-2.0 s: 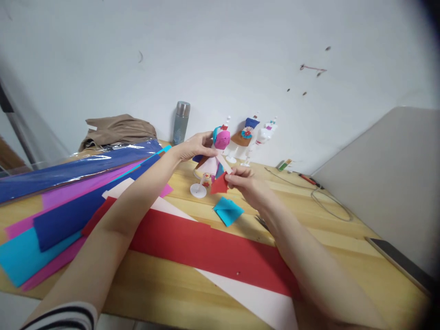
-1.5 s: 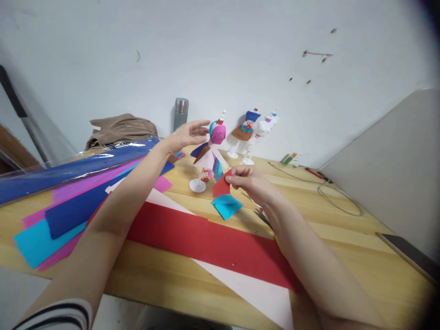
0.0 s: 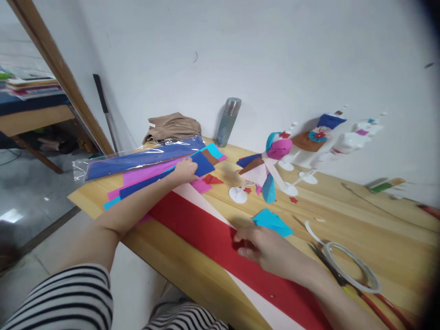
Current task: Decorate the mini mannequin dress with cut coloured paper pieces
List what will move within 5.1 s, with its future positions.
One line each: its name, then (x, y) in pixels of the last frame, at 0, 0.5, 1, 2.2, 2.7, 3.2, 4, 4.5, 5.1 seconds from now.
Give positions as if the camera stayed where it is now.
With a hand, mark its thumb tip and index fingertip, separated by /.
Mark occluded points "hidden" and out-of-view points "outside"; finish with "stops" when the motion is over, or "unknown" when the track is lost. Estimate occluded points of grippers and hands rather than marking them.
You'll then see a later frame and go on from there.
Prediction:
folded turquoise paper piece: (272, 222) (272, 222) (272, 222) (272, 222) (272, 222) (278, 217) (254, 213) (215, 174) (213, 178)
long red paper sheet: (217, 238) (217, 238) (217, 238) (217, 238) (229, 247) (233, 252) (233, 252) (233, 252) (225, 245)
long pale pink paper sheet: (261, 304) (261, 304) (261, 304) (261, 304) (245, 230) (237, 230) stops
stack of coloured paper sheets: (158, 178) (170, 160) (161, 173) stops
yellow and red handled scissors: (347, 284) (347, 284) (347, 284) (354, 292) (369, 296) stops
white tape roll: (351, 266) (351, 266) (351, 266) (351, 266) (357, 249) (330, 227) (349, 241) stops
left hand: (196, 177)/(194, 172) (181, 153)/(175, 155) (211, 197)/(212, 200) (230, 234)/(233, 239) (227, 228)/(225, 231) (264, 228)/(261, 230) (247, 213)/(246, 211) (199, 174)/(203, 175) (204, 232)/(226, 221)

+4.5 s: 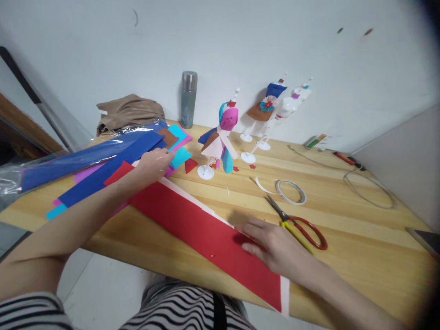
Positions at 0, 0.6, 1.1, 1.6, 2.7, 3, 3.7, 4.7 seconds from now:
long red paper sheet: (196, 229) (190, 223) (179, 192) (165, 185) (180, 196) (179, 197) (181, 198) (198, 211)
long pale pink paper sheet: (199, 204) (204, 207) (183, 176) (158, 165) (157, 175) stops
left hand: (164, 161)/(169, 162) (174, 216)/(194, 200) (169, 197)/(184, 186) (200, 196)/(193, 189) (181, 183)/(181, 183) (178, 177)/(177, 181) (162, 179)/(157, 181) (148, 182)/(140, 181)
right hand: (244, 242)/(234, 235) (235, 274)/(224, 241) (219, 213)/(211, 198) (236, 205)/(228, 195) (243, 198)/(237, 198) (236, 204)/(233, 205) (237, 210)/(245, 218) (296, 198)/(289, 178)

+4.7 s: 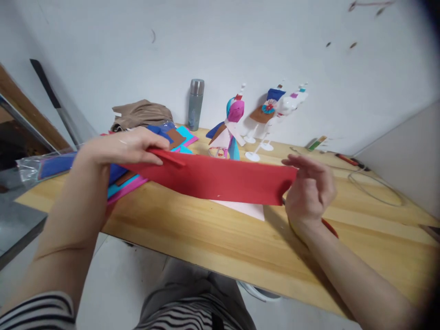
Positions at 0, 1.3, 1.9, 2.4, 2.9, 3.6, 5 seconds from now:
long red paper sheet: (213, 180) (171, 152) (177, 184) (168, 179) stops
yellow and red handled scissors: (329, 227) (329, 227) (329, 227) (303, 219) (322, 227) hidden (273, 194)
thin red paper strip: (168, 158) hidden (178, 154) stops
left hand: (163, 162)/(157, 161) (166, 156)/(161, 150) (221, 209)/(218, 203) (227, 183)/(221, 186) (222, 193)/(218, 200) (223, 196)/(228, 197) (225, 199)/(231, 199)
right hand: (302, 177)/(295, 160) (232, 203)/(225, 189) (244, 190)/(239, 182) (316, 231)/(304, 218) (307, 231)/(298, 208) unknown

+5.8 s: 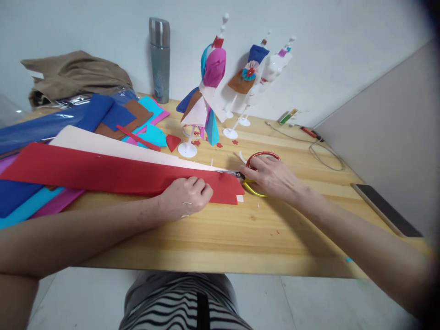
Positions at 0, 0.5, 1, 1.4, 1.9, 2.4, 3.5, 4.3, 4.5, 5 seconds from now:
yellow and red handled scissors: (247, 177) (245, 176) (245, 175) (242, 175) (242, 174) (241, 175) (243, 174) (231, 171) stops
right hand: (242, 175)/(245, 173) (243, 173)/(243, 173) (244, 170)/(240, 171) (241, 170)/(236, 170) (241, 169)/(238, 169) (241, 169)/(240, 171) (241, 169)/(241, 170) (233, 168)/(232, 171) stops

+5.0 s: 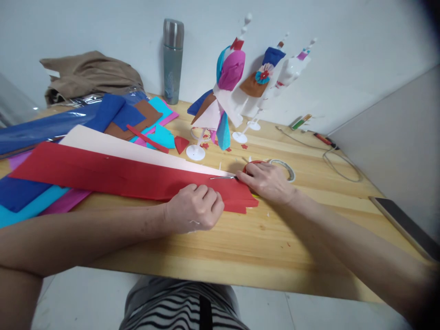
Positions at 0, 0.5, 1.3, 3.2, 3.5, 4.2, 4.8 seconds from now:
long red paper sheet: (136, 179) (135, 179) (135, 175) (171, 186) (178, 175) (199, 135) (188, 134)
yellow and red handled scissors: (241, 178) (242, 176) (279, 198) (266, 262) (276, 255) (268, 229) (260, 202)
left hand: (214, 197)/(213, 198) (212, 197)/(211, 200) (209, 174)/(201, 182) (207, 165)/(197, 163) unknown
right hand: (243, 173)/(242, 176) (248, 174)/(234, 169) (269, 198)/(272, 195) (253, 283)/(235, 270) (253, 260)/(254, 247) (244, 231)/(241, 213) (229, 197)/(229, 180)

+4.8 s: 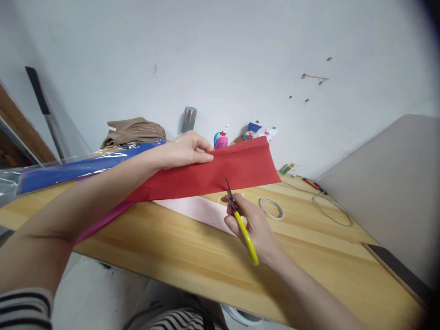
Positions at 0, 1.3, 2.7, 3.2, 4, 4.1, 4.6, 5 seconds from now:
long red paper sheet: (199, 177) (202, 179) (200, 191) (199, 192) (198, 197) (198, 196) (192, 197) (196, 204)
yellow and red handled scissors: (240, 221) (246, 220) (253, 223) (253, 221) (253, 225) (252, 224) (253, 256) (250, 251)
left hand: (211, 158)/(210, 165) (218, 165)/(216, 169) (226, 179)/(224, 181) (227, 181)/(226, 183) (228, 187)/(224, 189) (227, 187)/(224, 189) (216, 186)/(213, 189) (216, 195)/(211, 197)
right hand: (220, 215)/(222, 206) (228, 216)/(229, 208) (235, 214)/(229, 211) (233, 214)/(238, 223) (233, 218)/(240, 228) (231, 219)/(240, 227) (246, 255)/(238, 246) (255, 235)/(256, 242)

